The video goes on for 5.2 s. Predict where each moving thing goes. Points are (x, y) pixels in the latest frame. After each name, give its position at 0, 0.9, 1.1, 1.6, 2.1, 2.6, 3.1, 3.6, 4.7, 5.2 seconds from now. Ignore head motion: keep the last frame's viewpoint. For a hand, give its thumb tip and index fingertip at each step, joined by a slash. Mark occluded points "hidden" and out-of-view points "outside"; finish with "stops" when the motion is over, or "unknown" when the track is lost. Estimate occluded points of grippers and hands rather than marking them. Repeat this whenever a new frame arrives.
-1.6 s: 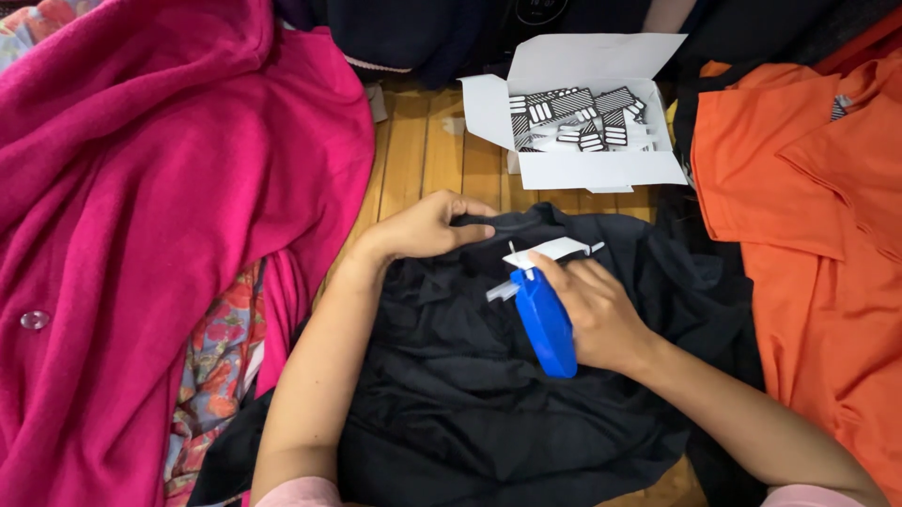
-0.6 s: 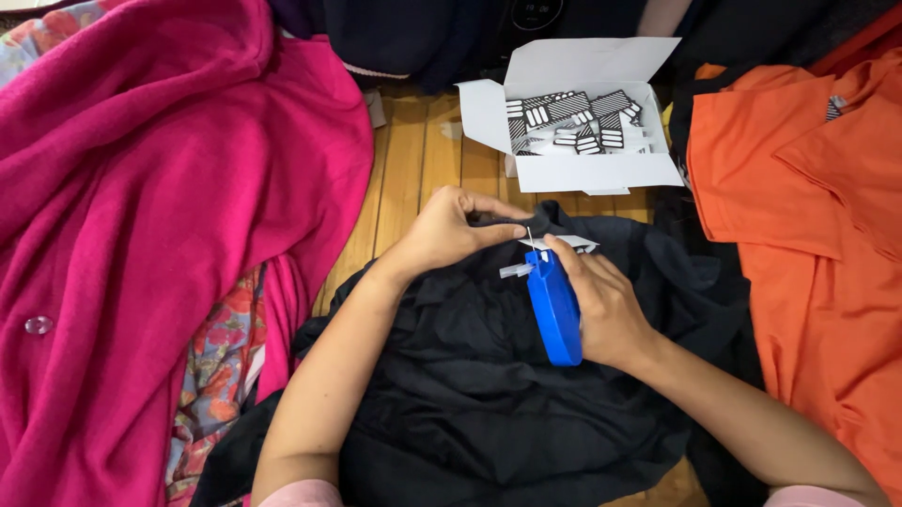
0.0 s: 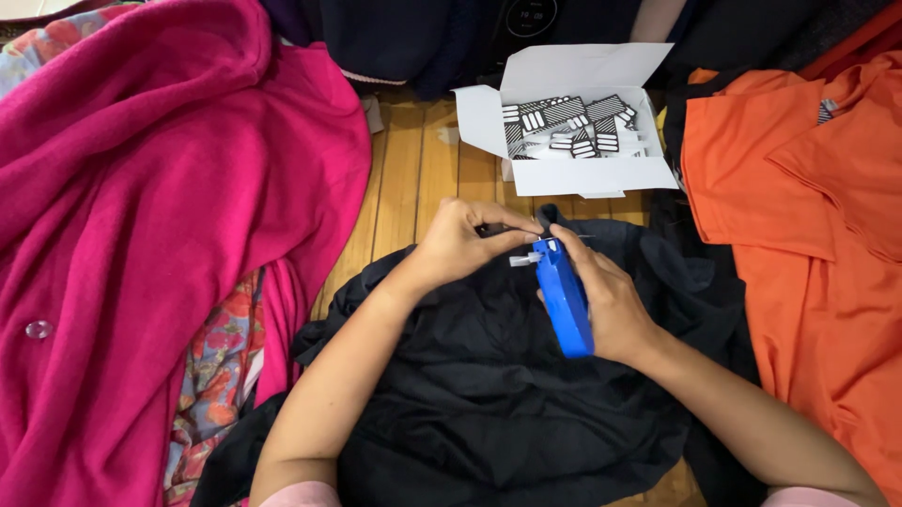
blue tagging gun: (562, 299) (611, 263) (611, 263) (615, 267) (622, 269) (622, 272) (620, 273) (618, 273) (620, 251) (567, 131)
black V-neck T-shirt: (500, 387) (505, 390) (506, 388) (507, 390) (510, 393) (509, 394) (511, 396) (512, 395) (513, 369) (511, 357)
black-and-white striped hang tag: (571, 237) (554, 221) (555, 226) (560, 224) (572, 218) (572, 219) hidden hidden (498, 224) (481, 231)
left hand: (540, 238)/(543, 221) (545, 218)/(545, 205) (546, 222)/(548, 211) (550, 225)/(553, 210) (553, 234)/(545, 210) (565, 242)/(566, 221) (554, 250)/(566, 236) (552, 245)/(558, 222) (480, 202)/(490, 185) (453, 205)/(454, 192)
right hand: (539, 291)/(554, 222) (570, 258)/(545, 271) (575, 257)/(551, 278) (580, 256)/(563, 281) (587, 261)/(572, 278) (584, 263)/(570, 280) (582, 264)/(567, 293) (581, 265)/(567, 294) (587, 244)/(607, 216) (591, 156)/(575, 109)

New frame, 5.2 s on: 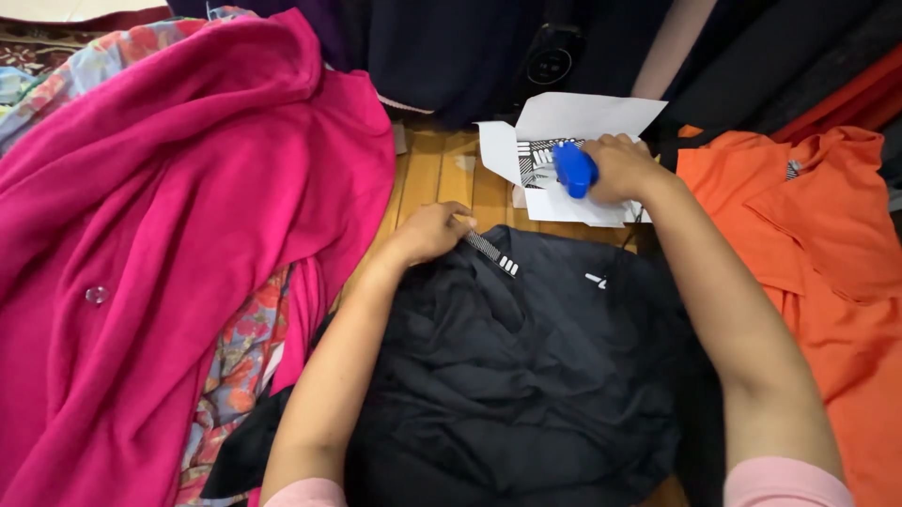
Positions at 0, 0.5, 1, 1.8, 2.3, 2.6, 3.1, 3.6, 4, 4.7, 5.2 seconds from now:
black V-neck T-shirt: (514, 373) (514, 371) (520, 372) (508, 361) (510, 352) (508, 371) (502, 380) (504, 370) (504, 389) (511, 386) (510, 383)
black-and-white striped hang tag: (492, 252) (494, 250) (499, 255) (535, 234) (535, 234) (535, 234) (535, 234) (535, 234) (535, 234) (532, 254) (519, 260)
left hand: (469, 225)/(469, 215) (441, 253)/(447, 249) (451, 266)/(465, 244) (371, 230)/(375, 212) (460, 247)/(440, 204) (457, 278)/(428, 233) (451, 280)/(420, 245) (436, 246)/(419, 216) (446, 276)/(426, 242) (494, 270)/(485, 233) (479, 256)/(483, 231)
right hand: (594, 193)/(581, 151) (595, 245)/(591, 225) (602, 253)/(594, 240) (648, 268)/(647, 263) (567, 332)/(567, 286) (577, 359)/(569, 289) (565, 333)/(570, 283) (536, 379)/(532, 304) (573, 491)/(520, 378) (530, 264)/(534, 240) (506, 286)/(505, 277)

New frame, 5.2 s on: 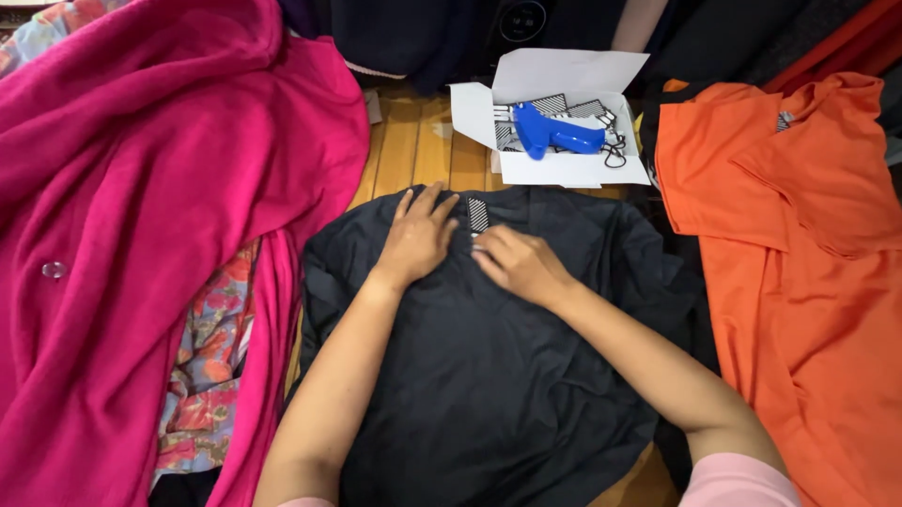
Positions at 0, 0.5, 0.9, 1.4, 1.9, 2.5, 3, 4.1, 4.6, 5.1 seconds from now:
black V-neck T-shirt: (486, 345) (481, 342) (478, 345) (477, 342) (475, 333) (475, 355) (484, 347) (476, 356) (474, 354) (476, 320)
left hand: (455, 222)/(458, 196) (372, 232)/(354, 207) (336, 219)/(325, 210) (311, 197)/(307, 187) (291, 187)/(289, 179) (591, 219)/(605, 194) (550, 172)/(558, 164) (527, 143)/(531, 134) outside/(400, 28) unknown
right hand: (479, 250)/(478, 240) (592, 226)/(597, 202) (599, 232)/(609, 219) (632, 209)/(642, 188) (645, 200)/(654, 183) (607, 218)/(607, 202) (677, 256)/(692, 247) (617, 334)/(629, 318) (605, 322)/(591, 317) (690, 315)/(697, 294)

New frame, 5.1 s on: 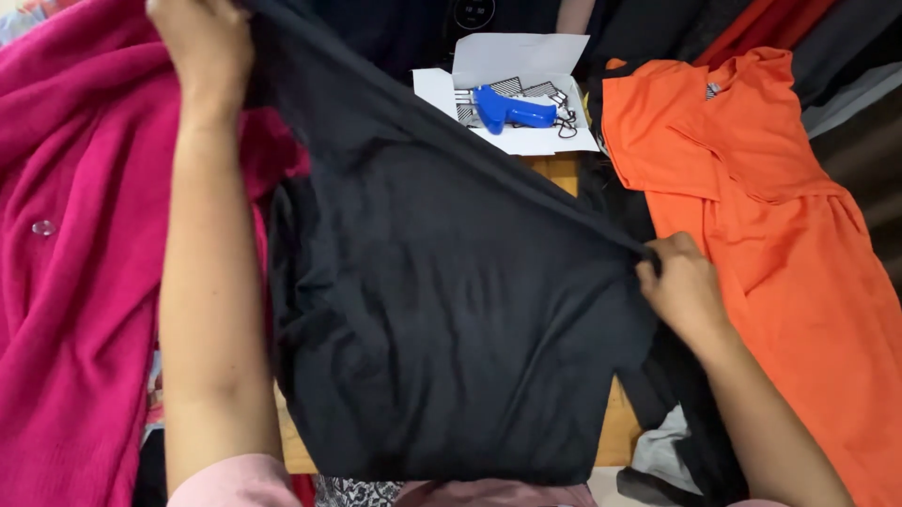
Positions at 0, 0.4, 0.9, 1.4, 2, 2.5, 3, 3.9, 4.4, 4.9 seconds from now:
black V-neck T-shirt: (451, 289) (454, 281) (431, 303) (455, 290) (620, 289) (674, 293) (785, 268) (757, 246) (753, 250) (754, 241)
right hand: (642, 265)/(647, 247) (694, 288)/(698, 266) (581, 309)/(589, 274) (620, 299)/(625, 283) (824, 326)/(821, 320) outside outside outside (608, 277)/(609, 266) (583, 271)/(581, 269)

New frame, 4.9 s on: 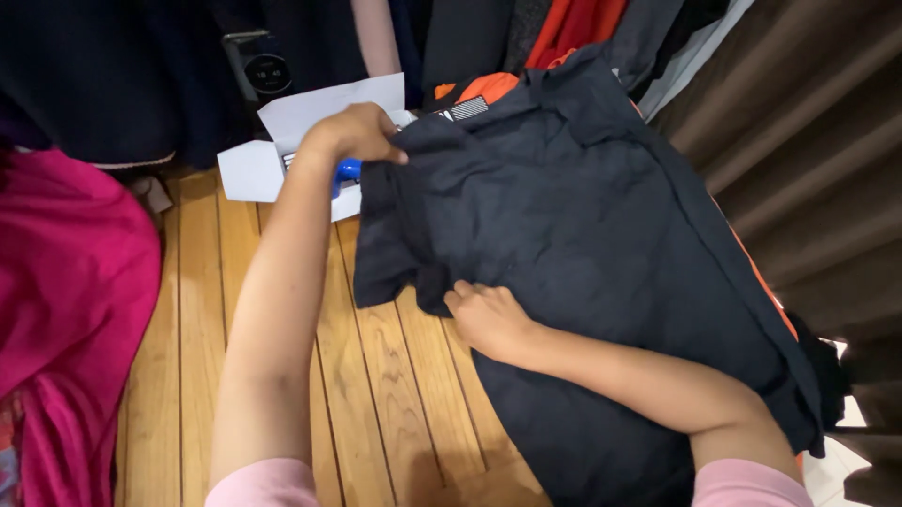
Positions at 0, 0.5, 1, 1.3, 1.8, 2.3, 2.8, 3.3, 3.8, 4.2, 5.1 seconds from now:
black V-neck T-shirt: (592, 268) (602, 258) (618, 247) (637, 235) (637, 238) (632, 246) (587, 219) stops
bright pink buttoned cardigan: (68, 282) (68, 282) (68, 282) (68, 282) (68, 282) (68, 282) (68, 282) (68, 282) (68, 282) (68, 282) (112, 506)
left hand: (409, 158)/(394, 151) (430, 123)/(425, 101) (450, 44)/(473, 38) (508, 85)/(526, 57) (493, 85)/(505, 58) (525, 163)/(518, 135) (432, 293)/(426, 264) (243, 339)/(237, 322) (79, 368)/(54, 336) outside (192, 324)/(146, 306)
right hand: (466, 314)/(464, 313) (454, 301)/(458, 294) (535, 245)/(540, 255) (573, 247)/(576, 230) (571, 260)/(564, 238) (550, 260)/(560, 236) (493, 296)/(500, 275) (424, 335)/(428, 321) (319, 341)/(326, 334) (141, 360)/(133, 354) (224, 285)/(232, 277)

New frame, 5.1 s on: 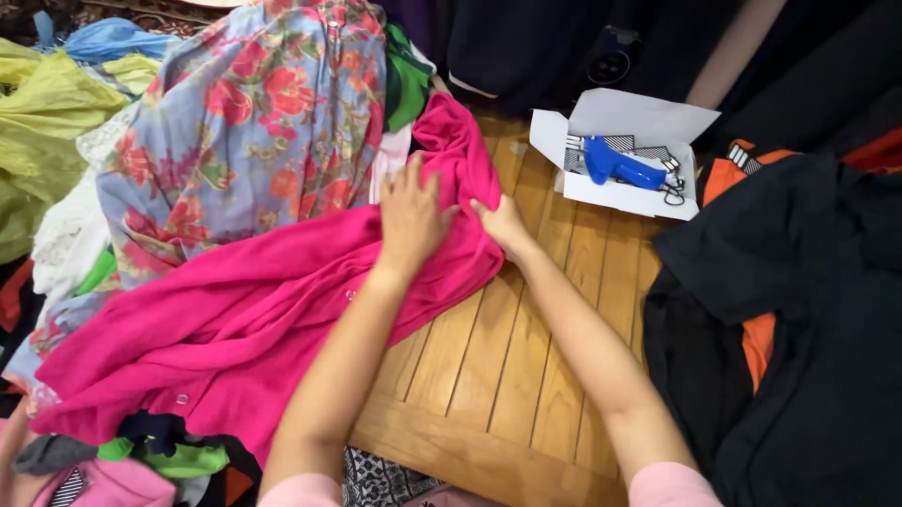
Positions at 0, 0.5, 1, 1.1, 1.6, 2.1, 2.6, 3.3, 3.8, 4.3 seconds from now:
bright pink buttoned cardigan: (289, 310) (456, 328) (504, 358) (501, 351) (500, 341) (504, 361) (507, 364) stops
left hand: (455, 213)/(438, 183) (413, 218)/(410, 218) (517, 285)/(523, 252) (471, 248)/(469, 232) (487, 246)/(485, 232) (446, 287)/(440, 270) (512, 238)/(517, 216) (522, 221)/(522, 213) (527, 231)/(532, 235) (521, 227)/(522, 223)
right hand: (471, 201)/(476, 199) (594, 287)/(593, 279) (626, 276)/(640, 253) (631, 274)/(639, 255) (642, 273)/(646, 262) (673, 266)/(699, 257) (592, 259)/(589, 244) (577, 249)/(575, 236) (537, 222)/(532, 211) (579, 211)/(568, 200)

